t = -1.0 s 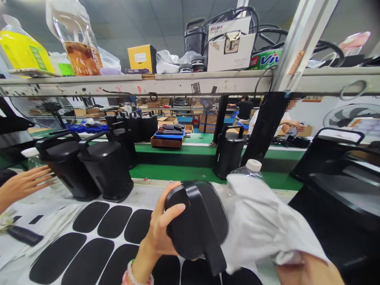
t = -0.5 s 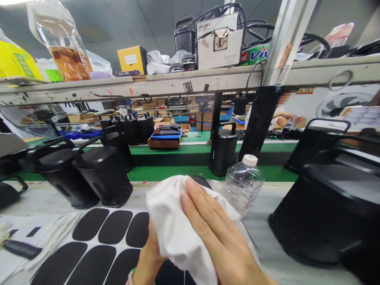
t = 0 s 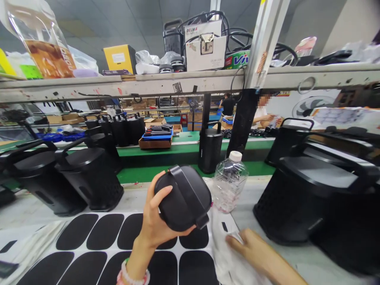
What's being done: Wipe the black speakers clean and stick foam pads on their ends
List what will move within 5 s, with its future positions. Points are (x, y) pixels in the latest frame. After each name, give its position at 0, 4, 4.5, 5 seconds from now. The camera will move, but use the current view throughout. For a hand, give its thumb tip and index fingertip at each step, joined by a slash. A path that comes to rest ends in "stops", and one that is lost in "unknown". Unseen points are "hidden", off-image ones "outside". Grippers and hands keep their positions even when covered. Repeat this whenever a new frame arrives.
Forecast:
black speaker with handle: (183, 198) (172, 214) (181, 217) (182, 200)
white cloth: (233, 255) hidden hidden (225, 233)
left hand: (191, 213)/(171, 186) (174, 228)/(153, 203) (193, 237)/(171, 209) (195, 217)/(171, 193)

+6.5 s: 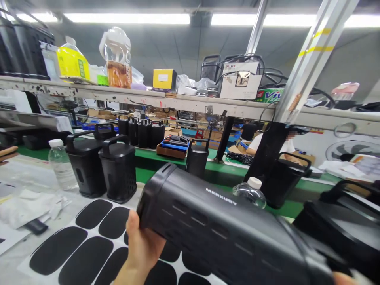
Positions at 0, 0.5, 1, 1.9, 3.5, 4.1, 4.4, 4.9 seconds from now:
black speaker with handle: (229, 230) (199, 214) (181, 205) (166, 160) (162, 163) stops
black speaker with handle: (197, 161) (197, 161) (197, 161) (197, 161) (181, 192) (218, 191) (228, 185) (217, 189)
white cloth: hidden hidden (212, 223) (171, 156) (260, 256) (266, 259) stops

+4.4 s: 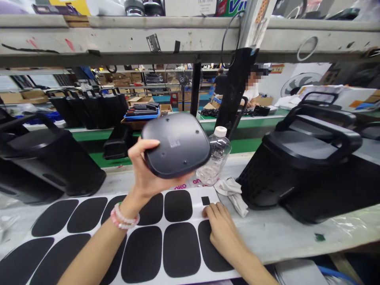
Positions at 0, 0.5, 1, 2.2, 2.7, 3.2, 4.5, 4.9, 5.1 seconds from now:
black speaker with handle: (175, 146) (172, 158) (173, 159) (169, 161) (180, 175) (183, 185) (194, 188) stops
black foam pad with square cutout: (215, 246) (215, 246) (215, 250) (221, 238) (224, 229) (229, 205) (143, 199) (138, 199) (138, 198)
left hand: (192, 171)/(162, 145) (183, 183)/(156, 150) (183, 186)/(158, 150) (181, 189)/(157, 153) (184, 197)/(163, 162) (188, 213)/(155, 148) (187, 225)/(162, 156) stops
right hand: (219, 229)/(204, 221) (220, 232)/(203, 225) (231, 247)/(224, 241) (225, 236)/(220, 223) unknown

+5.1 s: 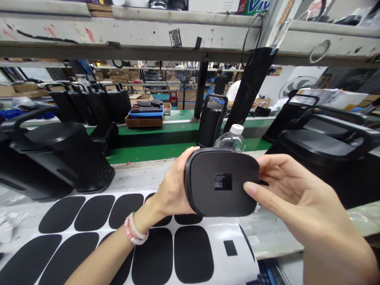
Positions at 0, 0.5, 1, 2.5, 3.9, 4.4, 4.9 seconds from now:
black speaker with handle: (216, 182) (215, 181) (214, 182) (216, 184) (211, 179) (185, 164) (160, 150)
black foam pad with square cutout: (224, 184) (225, 183) (223, 184) (221, 184) (214, 178) (182, 153) (148, 127)
clear plastic bottle with white cap: (230, 143) (230, 143) (230, 143) (230, 143) (230, 143) (225, 152) (237, 147)
left hand: (215, 219)/(193, 149) (214, 216)/(192, 149) (214, 218)/(192, 149) (214, 218)/(193, 151) (208, 201)/(188, 145) unknown
right hand: (246, 182)/(252, 169) (243, 178)/(252, 168) (243, 179)/(250, 168) (241, 182)/(243, 167) (230, 172)/(228, 144) (219, 152)/(242, 127) (228, 145)/(236, 136)

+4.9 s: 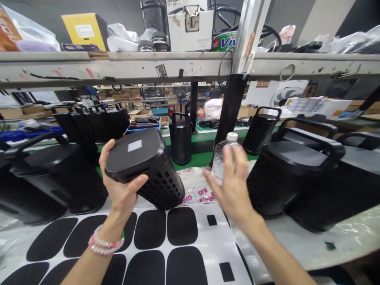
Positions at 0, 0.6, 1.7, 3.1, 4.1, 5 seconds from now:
black speaker with handle: (145, 169) (157, 196) (171, 192) (170, 196) (167, 198) (173, 191)
white cloth: (239, 204) (239, 204) (188, 189) (229, 218) (288, 121) (242, 115)
black foam pad with square cutout: (134, 149) (95, 179) hidden hidden hidden hidden
clear plastic bottle with white cap: (225, 160) (225, 160) (225, 160) (225, 160) (225, 160) (209, 118)
left hand: (147, 172)/(112, 139) (78, 205)/(103, 172) (137, 181)/(140, 178) stops
right hand: (215, 159)/(223, 149) (208, 209)/(198, 198) (198, 182)/(195, 175) (243, 199)/(244, 194) (249, 139)/(236, 129) (244, 118)/(226, 117)

